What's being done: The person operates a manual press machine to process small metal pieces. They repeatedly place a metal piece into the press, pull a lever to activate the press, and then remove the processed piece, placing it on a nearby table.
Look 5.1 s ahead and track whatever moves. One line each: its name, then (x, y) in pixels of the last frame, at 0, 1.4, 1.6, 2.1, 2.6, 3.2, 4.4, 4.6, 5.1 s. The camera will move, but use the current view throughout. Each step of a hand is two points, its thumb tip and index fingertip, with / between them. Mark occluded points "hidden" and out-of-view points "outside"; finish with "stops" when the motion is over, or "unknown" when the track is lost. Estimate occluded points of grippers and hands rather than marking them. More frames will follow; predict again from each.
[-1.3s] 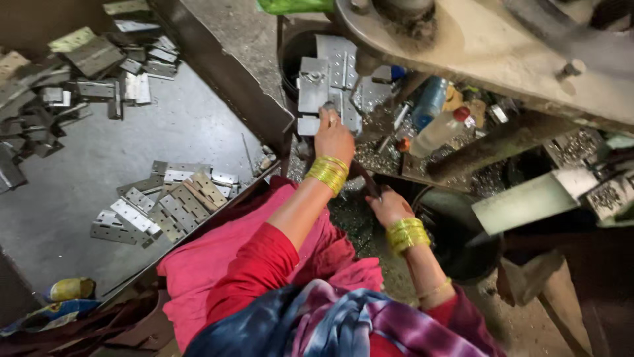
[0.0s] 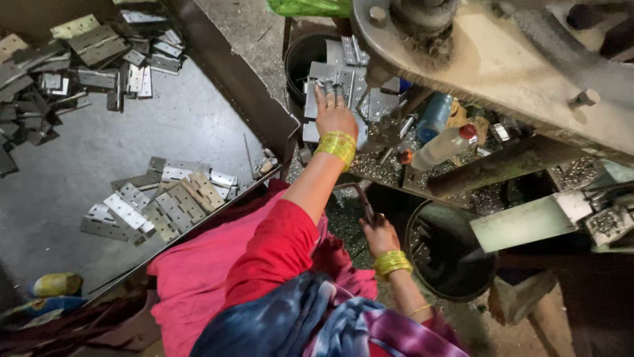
bent metal lever handle: (367, 207) (371, 193) (372, 189) (370, 200) (364, 213) (368, 204) (392, 193) (391, 178) (353, 198)
steel hinge: hidden (348, 136) (348, 123) (346, 117) (346, 115) (344, 98) (355, 85) stops
left hand: (348, 116)/(341, 102) (349, 157)/(343, 150) (356, 144)/(345, 141) (352, 139)/(340, 130) (348, 136)/(341, 128) (346, 121)/(338, 111) outside outside (324, 266)/(343, 248)
right hand: (364, 215)/(373, 212) (375, 196)/(385, 194) (371, 195)/(383, 190) (365, 215)/(375, 213) (364, 218)/(375, 214) (364, 221)/(377, 216) (399, 197)/(407, 185) (416, 190)/(420, 171) (401, 251)/(397, 221)

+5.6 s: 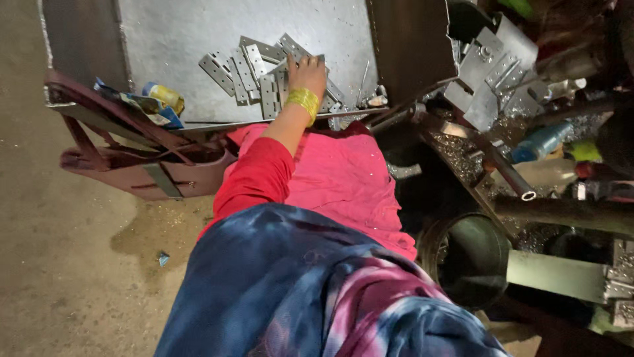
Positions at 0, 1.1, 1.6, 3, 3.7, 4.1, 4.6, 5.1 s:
bent metal lever handle: (506, 172) (506, 172) (533, 166) (430, 193) (439, 187) (431, 190) (480, 172) (487, 174)
steel hinge: (309, 61) (297, 70) (365, 104) (486, 98) (499, 77) (504, 72) (502, 73) hidden
left hand: (324, 77)/(322, 55) (321, 89)/(317, 93) (343, 89)/(356, 85) (469, 128)/(462, 108) (477, 101)/(469, 93) (476, 100)/(475, 85) (462, 111)/(470, 93) (440, 132)/(445, 129)
right hand: (414, 280)/(415, 261) (375, 210)/(368, 205) (504, 171)/(516, 152) (416, 199)/(426, 200) (423, 200)/(429, 203) (418, 200)/(428, 203) (463, 171)/(502, 171) (475, 168)/(515, 164)

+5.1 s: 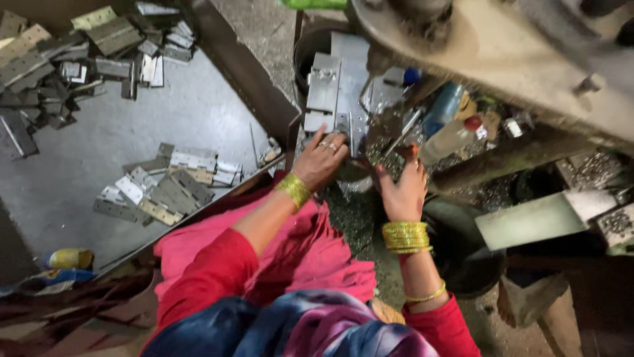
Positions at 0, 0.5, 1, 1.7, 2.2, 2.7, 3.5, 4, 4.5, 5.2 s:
bent metal lever handle: (376, 177) (376, 173) (374, 185) (377, 190) (370, 201) (378, 192) (377, 189) (371, 193) (374, 185) (377, 191)
steel hinge: (347, 131) (351, 118) (347, 106) (346, 93) (345, 90) (348, 84) (343, 69) stops
steel hinge: hidden hidden hidden hidden hidden hidden (199, 156) (344, 123) (347, 102) (347, 93)
left hand: (336, 153)/(340, 148) (355, 133)/(349, 120) (360, 120)/(350, 120) (353, 116)/(348, 110) (352, 117)/(345, 105) (357, 102)/(354, 92) (200, 162)/(188, 146) (341, 148)/(347, 141) (359, 126)/(346, 120) (348, 126)/(343, 128)
right hand: (379, 169)/(412, 147) (370, 178)/(387, 160) (360, 202)/(377, 205) (365, 210)/(375, 207) (368, 211)/(378, 206) (369, 214)/(378, 214) (369, 210)/(384, 207) (365, 209)/(377, 206) (363, 199)/(379, 196) (365, 213)/(374, 218)

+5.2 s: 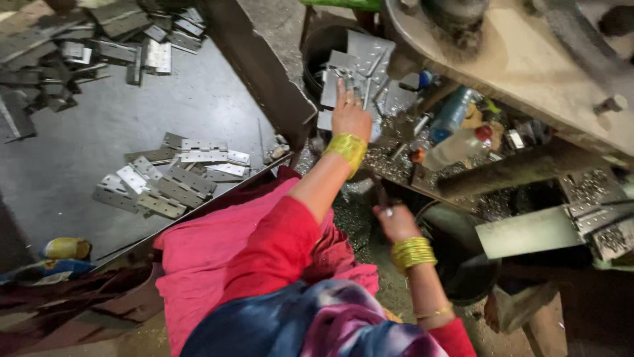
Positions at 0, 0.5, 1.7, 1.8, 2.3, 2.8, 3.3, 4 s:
bent metal lever handle: (381, 194) (377, 197) (381, 179) (382, 179) (377, 193) (374, 200) (380, 192) (380, 190)
steel hinge: (363, 94) (364, 80) hidden hidden hidden hidden hidden hidden
steel hinge: hidden hidden (362, 117) (364, 108) (364, 98) (362, 89) (356, 84) (367, 72)
left hand: (361, 128)/(355, 130) (362, 107)/(355, 96) (365, 141)/(358, 140) (376, 128)/(367, 124) (370, 119)/(361, 115) (365, 113)/(359, 95) (359, 121)/(359, 107) (246, 145)/(248, 141)
right hand: (370, 216)/(378, 222) (372, 213)/(383, 212) (375, 187)/(389, 188) (372, 191)/(390, 189) (373, 209)/(381, 213) (371, 212)/(380, 203) (368, 212)/(380, 214) (374, 207)/(386, 202)

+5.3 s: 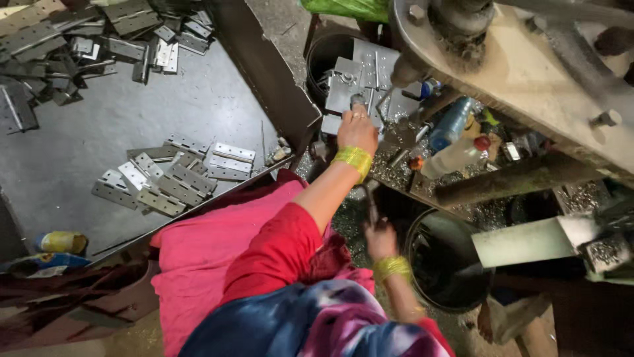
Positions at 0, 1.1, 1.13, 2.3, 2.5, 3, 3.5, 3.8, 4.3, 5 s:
bent metal lever handle: (371, 206) (384, 190) (384, 190) (377, 203) (374, 205) (375, 205) (381, 199) (381, 202) (379, 201) (374, 202)
steel hinge: hidden hidden hidden (363, 112) (366, 103) (364, 99) (369, 83) stops
steel hinge: (232, 157) (232, 157) (232, 157) (232, 157) (232, 157) (232, 157) (232, 157) (236, 153) (248, 157) (366, 120)
left hand: (373, 132)/(360, 114) (356, 143)/(357, 127) (357, 147)/(359, 132) (366, 132)/(360, 124) (373, 130)/(366, 119) (368, 123)/(365, 106) (343, 143)/(344, 131) (239, 167)/(235, 139) (243, 175)/(236, 153) (370, 147)/(365, 139)
right hand: (372, 218)/(384, 214) (385, 200)/(399, 193) (385, 199)/(399, 190) (372, 218)/(382, 217) (370, 212)/(381, 212) (369, 216)/(380, 217) (370, 222)/(382, 222) (372, 222)/(385, 222) (374, 218)/(386, 217) (370, 217)/(380, 211)

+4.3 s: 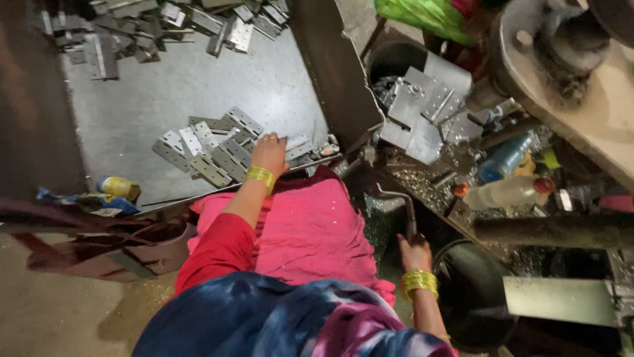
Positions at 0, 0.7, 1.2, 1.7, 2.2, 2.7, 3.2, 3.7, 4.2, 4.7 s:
bent metal lever handle: (410, 218) (406, 217) (421, 207) (402, 223) (413, 215) (407, 220) (422, 209) (423, 205) (402, 225) (406, 220)
steel hinge: (294, 146) (427, 136) (420, 135) (422, 127) (429, 115) (435, 102) hidden hidden hidden hidden
steel hinge: hidden hidden hidden hidden hidden hidden (413, 150) (414, 141) (422, 127) (425, 117)
left hand: (284, 162)/(283, 139) (422, 163)/(417, 154) (421, 156)/(412, 148) (419, 155)/(413, 139) (423, 142)/(416, 138) (426, 127)/(422, 112) (404, 167)/(409, 161) (411, 162)/(408, 153) (421, 150)/(413, 145) (420, 142)/(414, 133)
right hand: (402, 233)/(414, 235) (399, 232)/(410, 228) (407, 214)/(424, 213) (393, 237)/(405, 222) (398, 235)/(408, 234) (399, 236)/(408, 227) (432, 208)/(455, 198) (415, 212)/(433, 203) (399, 231)/(414, 226) (396, 233)/(407, 219)

